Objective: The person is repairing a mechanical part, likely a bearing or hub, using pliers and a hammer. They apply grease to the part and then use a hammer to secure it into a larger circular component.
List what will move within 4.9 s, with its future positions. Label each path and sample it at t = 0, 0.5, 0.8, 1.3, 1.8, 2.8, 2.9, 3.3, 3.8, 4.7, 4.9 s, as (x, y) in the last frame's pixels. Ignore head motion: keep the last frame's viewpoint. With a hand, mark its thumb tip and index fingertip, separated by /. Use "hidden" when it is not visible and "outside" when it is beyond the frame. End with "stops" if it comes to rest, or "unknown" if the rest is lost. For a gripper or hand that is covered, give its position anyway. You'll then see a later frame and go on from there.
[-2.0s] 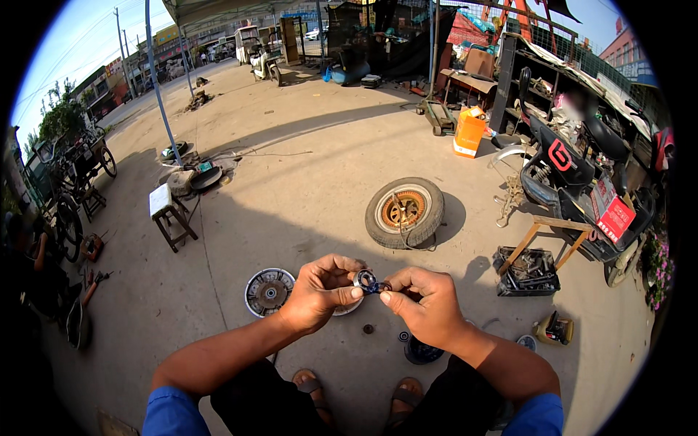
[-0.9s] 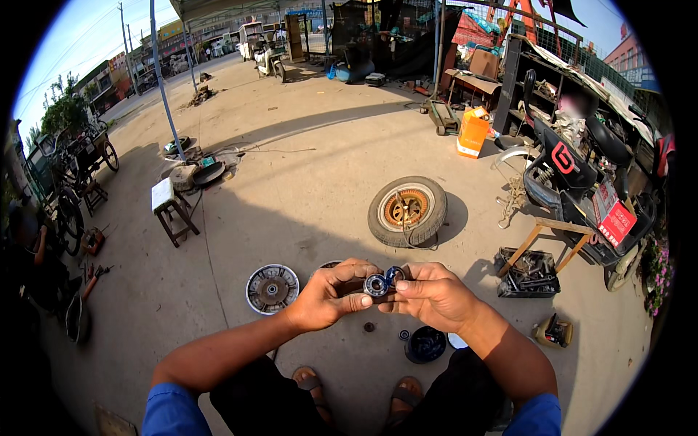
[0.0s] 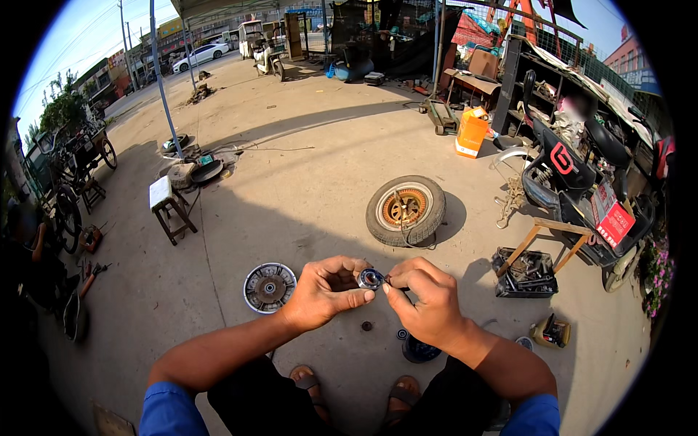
left hand: (369, 295)/(371, 274) (364, 294)/(366, 272) (368, 295)/(367, 274) (373, 305)/(375, 284) (370, 301)/(368, 284) (368, 295)/(358, 277) (368, 294)/(359, 278) (370, 301)/(357, 282) (373, 301)/(358, 282) (375, 299)/(358, 270) (377, 302)/(359, 271)
right hand: (391, 288)/(396, 283) (401, 292)/(397, 289) (406, 284)/(407, 279) (400, 288)/(398, 280) (397, 296)/(394, 286) (393, 294)/(394, 289) (393, 294)/(393, 291) (398, 287)/(401, 282) (388, 299)/(390, 293) (400, 277)/(384, 279) (399, 275)/(384, 278)

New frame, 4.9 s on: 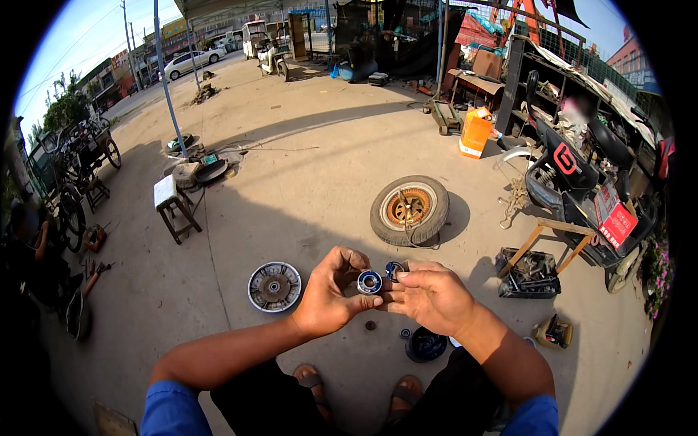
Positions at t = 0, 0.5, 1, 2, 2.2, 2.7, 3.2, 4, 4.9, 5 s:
black bearing seal ring: (395, 270) (400, 277) (398, 272) (387, 288) (395, 283) (385, 287) stops
left hand: (380, 300)/(363, 270) (373, 317)/(386, 278) (374, 307)/(379, 282) (370, 298)/(376, 278) (373, 302)/(377, 281) (377, 311)/(379, 287) (373, 304)/(368, 283) (375, 297)/(366, 277) stops
right hand: (402, 274)/(387, 277) (408, 278)/(389, 282) (402, 282)/(401, 281) (401, 297)/(397, 291) (409, 290)/(407, 283) (398, 291)/(393, 281) (392, 301)/(388, 290) (394, 292)/(394, 285) (395, 301)/(390, 288) (398, 302)/(391, 289)

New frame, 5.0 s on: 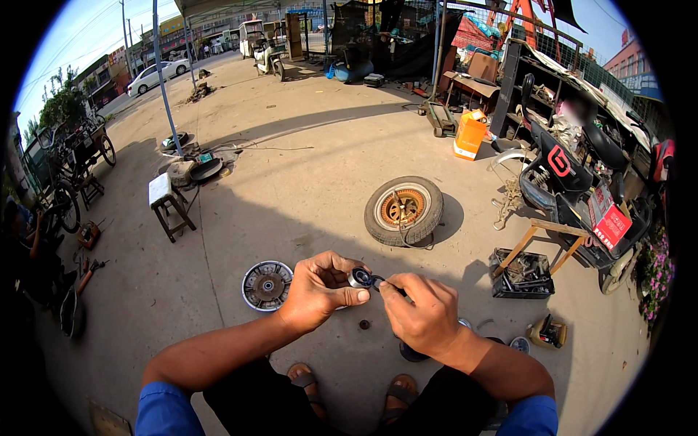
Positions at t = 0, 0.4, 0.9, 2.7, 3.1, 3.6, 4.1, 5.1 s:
black bearing seal ring: (378, 283) (384, 278) (381, 282) (392, 266) (394, 275) (387, 274) stops
right hand: (395, 299)/(387, 286) (398, 283)/(396, 273) (390, 291)/(389, 281) (399, 270)/(377, 272) (400, 277)/(383, 281) (392, 279)/(391, 283) (388, 289)/(387, 281) (390, 288)/(393, 283)

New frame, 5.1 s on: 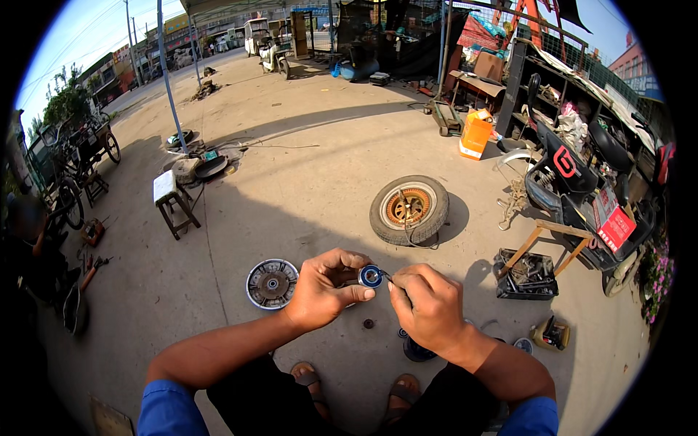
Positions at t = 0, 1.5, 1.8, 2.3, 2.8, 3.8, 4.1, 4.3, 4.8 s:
steel ball bearing: (370, 276) (373, 281) (371, 278) (372, 278) (377, 286) (376, 287) (380, 287) (381, 278) (381, 275)
left hand: (371, 291)/(367, 270) (375, 295)/(372, 274) (373, 292)/(369, 272) (375, 291)/(370, 272) (378, 299)/(377, 278) (375, 299)/(378, 278) (373, 301)/(380, 274) (372, 288)/(377, 275) (373, 283)/(378, 283)
right hand: (395, 288)/(398, 283) (400, 283)/(397, 273) (403, 294)/(390, 283) (401, 277)/(404, 271) (397, 285)/(395, 279) (399, 281)/(395, 276) (391, 282)/(384, 294) (392, 274)/(385, 286) (390, 276)/(386, 285)

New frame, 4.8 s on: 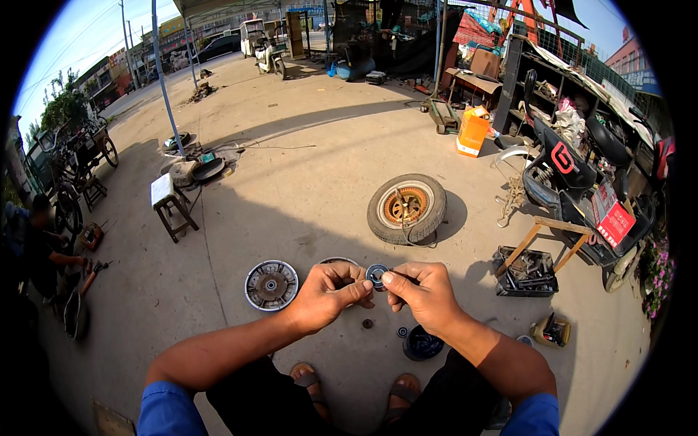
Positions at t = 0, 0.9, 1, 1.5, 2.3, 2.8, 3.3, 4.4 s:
steel ball bearing: (377, 276) (377, 294) (378, 294) (372, 286) (365, 275) (369, 276) (370, 272) (369, 267)
black bearing seal ring: (377, 275) (377, 294) (378, 294) (372, 286) (365, 275) (369, 276) (370, 272) (369, 267)
left hand: (369, 284)/(374, 283) (372, 298)/(371, 301) (371, 298)/(371, 300) (367, 289)/(367, 293) (358, 278)/(358, 281) stops
right hand: (386, 277)/(382, 285) (392, 289)/(387, 286) (389, 289)/(384, 284) (386, 282)/(381, 280) (378, 285)/(371, 280) (380, 283)/(373, 279) (382, 278)/(375, 274) (376, 275)/(372, 271)

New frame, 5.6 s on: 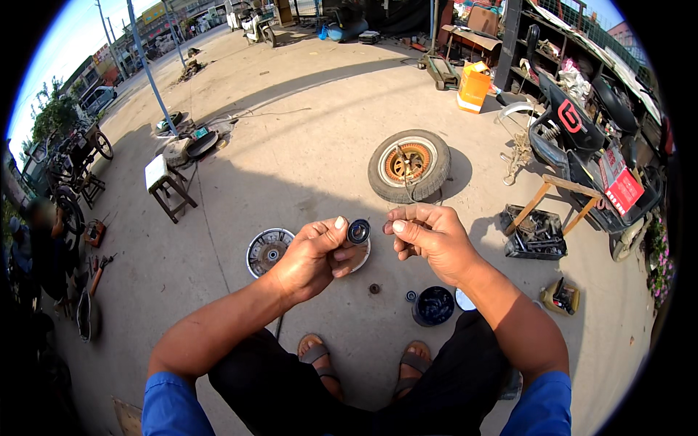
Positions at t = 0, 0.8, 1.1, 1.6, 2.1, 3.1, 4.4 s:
steel ball bearing: (358, 231) (348, 229) (341, 238) (340, 237) (344, 243) (348, 239) (366, 238)
black bearing seal ring: (359, 231) (349, 229) (342, 238) (341, 237) (345, 244) (348, 239) (366, 238)
blue grease tub: (433, 306) (433, 306) (433, 306) (433, 306) (433, 306) (425, 305) outside
round grease tub lid: (465, 300) (465, 300) (465, 300) (465, 296) (433, 305) (424, 302) outside
left hand: (344, 218)/(356, 238) (342, 226)/(339, 239) (332, 220)/(334, 239) (334, 226)/(332, 243) (338, 233)/(336, 249) (342, 231)/(333, 241) (362, 217)/(355, 235)
right hand: (397, 222)/(390, 219) (484, 315)/(483, 320) (474, 310)/(474, 319) (477, 302)/(482, 304) (421, 322)/(425, 317) (414, 323)/(428, 286) outside

